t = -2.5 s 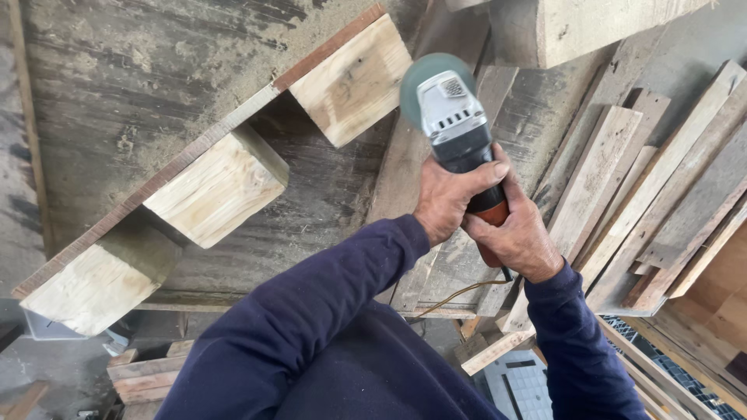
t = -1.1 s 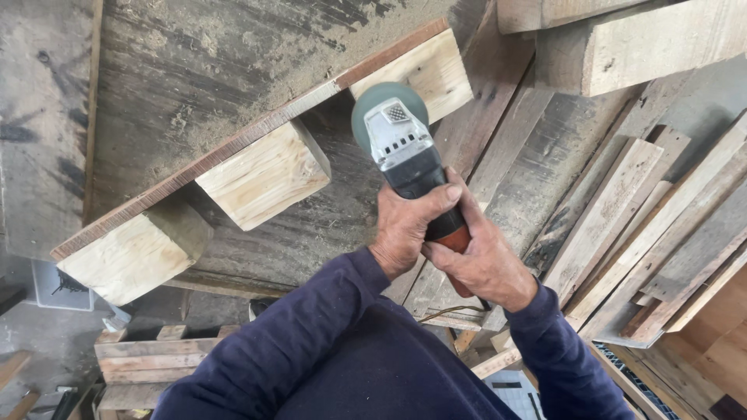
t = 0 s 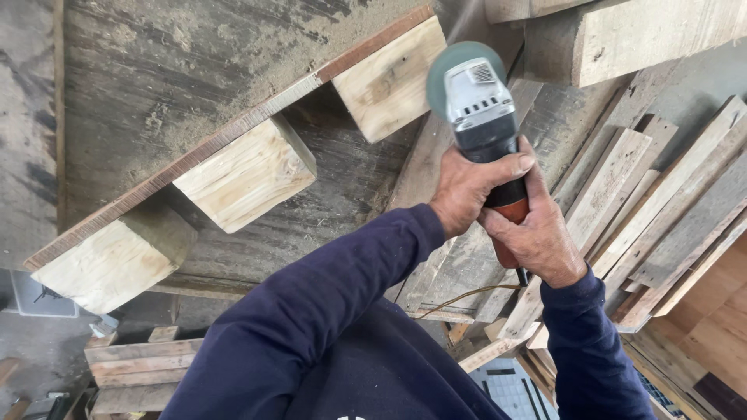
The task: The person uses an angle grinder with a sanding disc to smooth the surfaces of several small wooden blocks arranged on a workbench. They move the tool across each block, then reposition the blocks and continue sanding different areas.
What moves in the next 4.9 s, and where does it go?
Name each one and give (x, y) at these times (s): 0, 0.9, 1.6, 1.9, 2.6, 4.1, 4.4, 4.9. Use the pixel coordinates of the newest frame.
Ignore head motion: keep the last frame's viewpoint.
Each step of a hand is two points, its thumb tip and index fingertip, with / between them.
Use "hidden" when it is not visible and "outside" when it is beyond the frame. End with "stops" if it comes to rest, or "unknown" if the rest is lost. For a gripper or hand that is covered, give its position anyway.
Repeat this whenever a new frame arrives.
angle grinder with green sanding disc: (489, 142) (478, 136) (417, 154) (460, 129) (493, 108) (429, 122) (443, 151) (466, 146)
left hand: (526, 160)/(517, 147) (516, 147)/(506, 137) (459, 164)/(450, 152) (499, 141)/(491, 132) (533, 127)/(521, 117) (457, 144)/(458, 137) (479, 165)/(477, 156) (501, 163)/(497, 153)
right hand: (475, 214)/(522, 136) (478, 208)/(512, 126) (442, 228)/(458, 137) (466, 206)/(499, 120) (483, 183)/(527, 97) (426, 193)/(464, 131) (435, 213)/(477, 143) (456, 213)/(487, 148)

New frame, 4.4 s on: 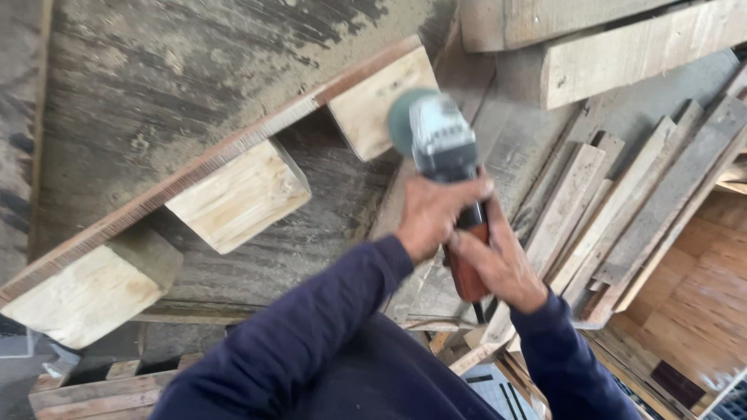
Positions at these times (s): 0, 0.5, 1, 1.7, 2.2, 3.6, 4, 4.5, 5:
angle grinder with green sanding disc: (452, 177) (470, 172) (462, 139) (413, 188) (386, 192) (387, 223) (407, 253) (456, 215) (449, 209)
left hand: (486, 189)/(481, 180) (503, 186)/(496, 177) (496, 153)/(490, 150) (455, 188)/(448, 175) (423, 206)/(415, 193) (421, 229)/(410, 216) (441, 270)/(432, 257) (494, 230)/(483, 216) (491, 223)/(477, 208)
right hand: (451, 234)/(479, 169) (470, 232)/(487, 173) (465, 200)/(488, 143) (421, 253)/(445, 170) (396, 265)/(417, 185) (397, 290)/(413, 216) (411, 324)/(433, 249) (454, 275)/(481, 205) (449, 273)/(467, 206)

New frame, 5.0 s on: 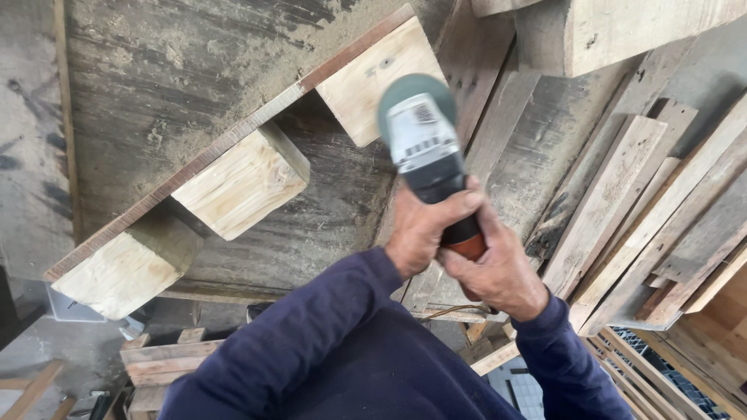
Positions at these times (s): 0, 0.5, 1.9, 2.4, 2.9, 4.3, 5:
angle grinder with green sanding disc: (438, 184) (446, 172) (385, 197) (409, 203) (434, 179) (412, 142) (407, 214)
left hand: (476, 200)/(467, 183) (482, 186)/(475, 173) (420, 212)/(409, 197) (442, 228)/(429, 206) (469, 197)/(449, 177) (450, 159)/(437, 142) (439, 239)/(429, 218)
right hand: (438, 253)/(463, 181) (444, 241)/(482, 162) (389, 265)/(410, 201) (404, 279)/(439, 205) (426, 246)/(466, 179) (408, 218)/(443, 144) (396, 287)/(436, 210)

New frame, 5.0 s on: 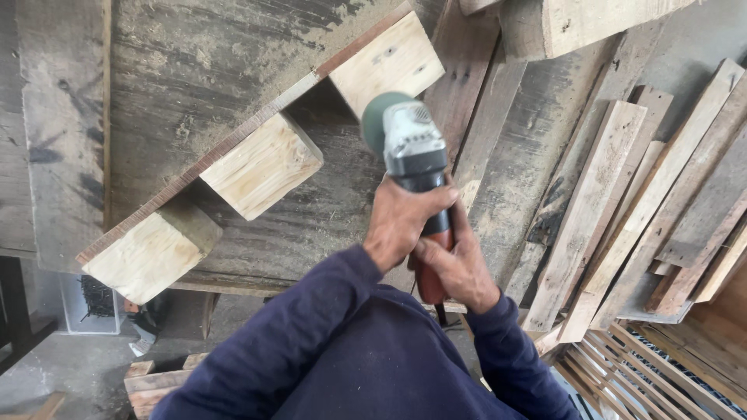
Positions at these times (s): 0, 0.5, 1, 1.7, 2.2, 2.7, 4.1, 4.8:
angle grinder with green sanding disc: (420, 180) (455, 140) (400, 189) (450, 121) (380, 161) (410, 120) (402, 187) (386, 201)
left hand: (452, 196)/(440, 183) (484, 149)/(466, 143) (431, 200)/(421, 189) (481, 131)/(464, 130) (413, 174)/(401, 165) (445, 136)/(433, 128) (435, 203)/(425, 183) (418, 208)/(411, 192)
right hand: (415, 245)/(446, 181) (449, 192)/(476, 144) (403, 250)/(427, 187) (443, 173)/(472, 126) (384, 225)/(408, 162) (408, 187)/(436, 128) (401, 257)/(426, 181) (392, 261)/(407, 198)

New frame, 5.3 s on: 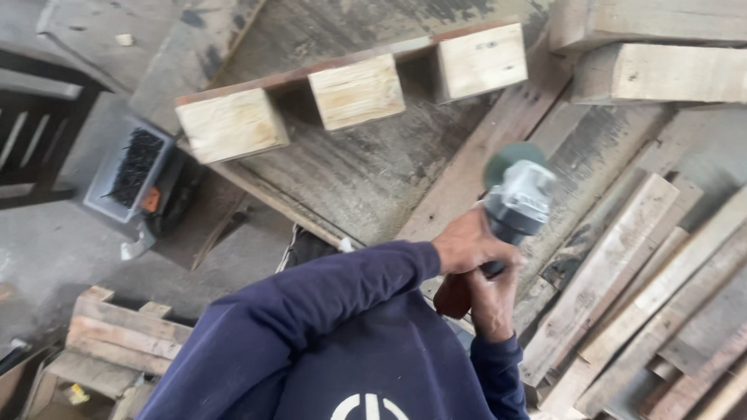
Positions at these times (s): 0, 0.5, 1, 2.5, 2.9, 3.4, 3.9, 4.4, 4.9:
angle grinder with green sanding disc: (505, 226) (490, 240) (462, 282) (533, 313) (518, 333) (524, 284) (504, 267) (506, 263) (500, 252)
wooden plank with three attached blocks: (355, 89) (355, 89) (366, 98) (348, 90) (406, 68) (358, 104) (358, 105) (382, 95) (386, 119)
left hand: (516, 261)/(507, 219) (445, 258)/(446, 218) (383, 142)/(400, 55) (351, 150)/(410, 71) (411, 120)/(439, 13) (358, 151)/(378, 70) (353, 143)/(377, 65) (389, 136)/(397, 46) (391, 153)/(391, 72)
right hand: (465, 260)/(482, 240) (474, 248)/(487, 231) (441, 285)/(445, 266) (517, 325)/(505, 299) (505, 339)/(501, 314) (508, 298)/(501, 275) (499, 276)/(490, 258) (486, 280)/(477, 260) (487, 261)/(480, 246)

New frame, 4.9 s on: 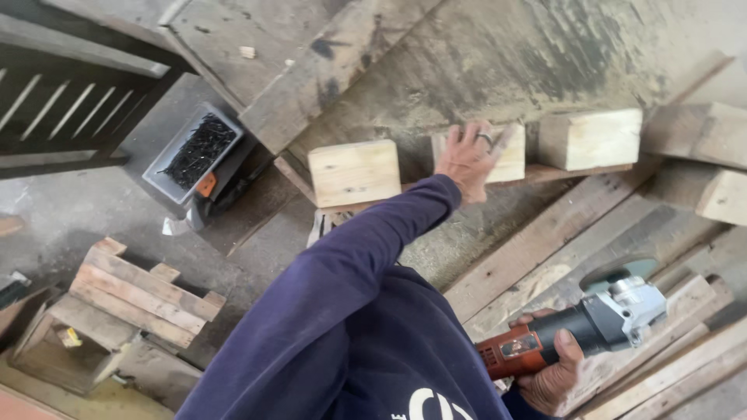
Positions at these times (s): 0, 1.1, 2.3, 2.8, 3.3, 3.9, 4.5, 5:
angle grinder with green sanding disc: (574, 328) (515, 294) (326, 234) (372, 237) (429, 240) (453, 242) (496, 244) (533, 241)
wooden plank with three attached blocks: (479, 159) (454, 146) stops
left hand: (476, 192)/(512, 121) (431, 260)/(418, 254) (348, 234)/(350, 228) (394, 242)/(395, 235) (451, 251)/(452, 245) (476, 254)/(473, 246) (520, 256)/(514, 248) (559, 257)/(550, 248)
right hand: (561, 334)/(548, 314) (495, 304)/(501, 284) (320, 270)/(336, 224) (362, 270)/(384, 229) (415, 270)/(437, 234) (438, 273)/(463, 234) (482, 271)/(502, 239) (519, 267)/(537, 239)

